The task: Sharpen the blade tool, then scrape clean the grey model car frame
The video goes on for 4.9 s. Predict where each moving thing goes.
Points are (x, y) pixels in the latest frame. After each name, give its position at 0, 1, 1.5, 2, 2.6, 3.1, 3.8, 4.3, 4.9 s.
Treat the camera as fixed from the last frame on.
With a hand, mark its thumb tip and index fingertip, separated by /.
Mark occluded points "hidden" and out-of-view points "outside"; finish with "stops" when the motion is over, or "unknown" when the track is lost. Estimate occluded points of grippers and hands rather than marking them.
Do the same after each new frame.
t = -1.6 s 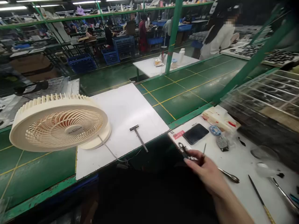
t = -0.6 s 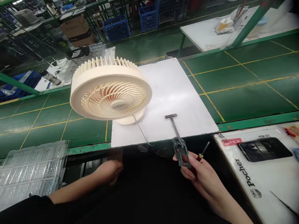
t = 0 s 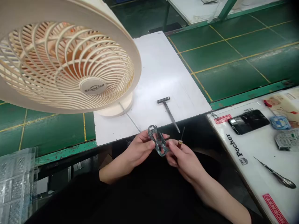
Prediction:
grey model car frame: (157, 141) (158, 143) (167, 151) (174, 157) (180, 159) (185, 160) (185, 161) (187, 164) (183, 164)
blade tool with red handle and brass collar: (180, 142) (197, 143) (185, 163) (186, 162) (191, 165) (197, 168) (197, 170) (198, 172) (197, 173)
left hand: (156, 142)/(160, 139) (156, 144)/(160, 140) (164, 151)/(164, 149) (171, 155)/(170, 154) (178, 158)/(176, 157) (183, 161)/(177, 159) (187, 164)/(191, 161) (187, 166)/(191, 159) (181, 168)/(185, 156)
right hand: (170, 139)/(164, 148) (187, 148)/(186, 143) (187, 168)/(181, 165) (192, 170)/(185, 162) (198, 173)/(191, 166) (206, 177)/(197, 169) (205, 179)/(197, 171) (208, 182)/(199, 173) (206, 183)/(197, 174)

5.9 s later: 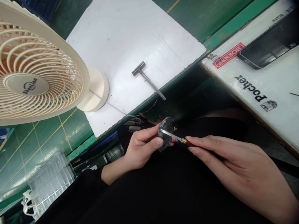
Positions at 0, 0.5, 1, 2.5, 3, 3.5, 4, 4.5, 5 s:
blade tool with red handle and brass collar: (184, 141) (183, 139) (183, 137) (184, 135) (188, 135) stops
left hand: (162, 141)/(169, 126) (161, 140)/(168, 123) (161, 138)/(169, 123) (161, 136)/(168, 122) (166, 137)/(175, 131) (169, 135)/(177, 128) (168, 135)/(175, 125) (165, 136)/(172, 124) (165, 135)/(173, 124)
right hand: (192, 146)/(182, 141) (193, 145)/(183, 140) (192, 143)/(182, 138) (194, 139)/(183, 136) (197, 139)/(187, 137) (199, 140)/(189, 137) (198, 141)/(188, 136) (196, 141)/(187, 137) (198, 141)/(188, 137)

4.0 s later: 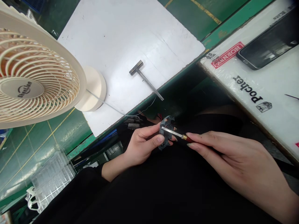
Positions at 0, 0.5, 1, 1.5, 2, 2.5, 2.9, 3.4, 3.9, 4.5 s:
grey model car frame: (167, 133) (165, 132) (165, 133) (171, 139) (170, 139) (169, 135) (173, 138) (170, 135) stops
blade tool with red handle and brass collar: (185, 137) (182, 138) (183, 137) (192, 139) (189, 141) (186, 141) (191, 141) (187, 140) stops
left hand: (164, 137)/(172, 126) (162, 138)/(169, 125) (162, 137)/(170, 125) (168, 145)/(177, 129) (167, 144)/(175, 133) (166, 141)/(172, 125) (170, 142)/(181, 135) (168, 139)/(175, 128) (168, 140)/(175, 130) (166, 141)/(174, 131)
right hand: (193, 142)/(184, 137) (191, 143)/(183, 138) (193, 142)/(184, 138) (207, 143)/(193, 141) (200, 148)/(190, 142) (196, 147)/(187, 142) (200, 146)/(190, 141) (196, 145)/(187, 139) stops

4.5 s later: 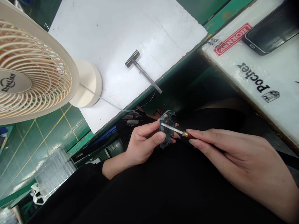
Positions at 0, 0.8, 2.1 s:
grey model car frame: (167, 129) (167, 129) (125, 118)
blade tool with red handle and brass collar: (185, 134) (186, 133) (180, 125)
left hand: (164, 135)/(172, 124) (165, 136)/(172, 124) (124, 133)/(129, 99)
right hand: (195, 140)/(185, 134) (194, 138)/(184, 132) (197, 139)/(182, 124)

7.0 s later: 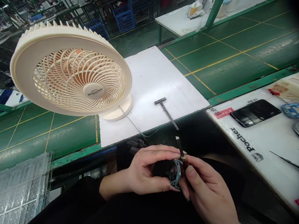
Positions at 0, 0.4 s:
grey model car frame: (175, 174) (188, 166)
blade tool with red handle and brass collar: (183, 159) (199, 158)
left hand: (182, 205)/(183, 156) (198, 194)/(197, 154)
right hand: (186, 166)/(181, 156) (205, 167)/(196, 158)

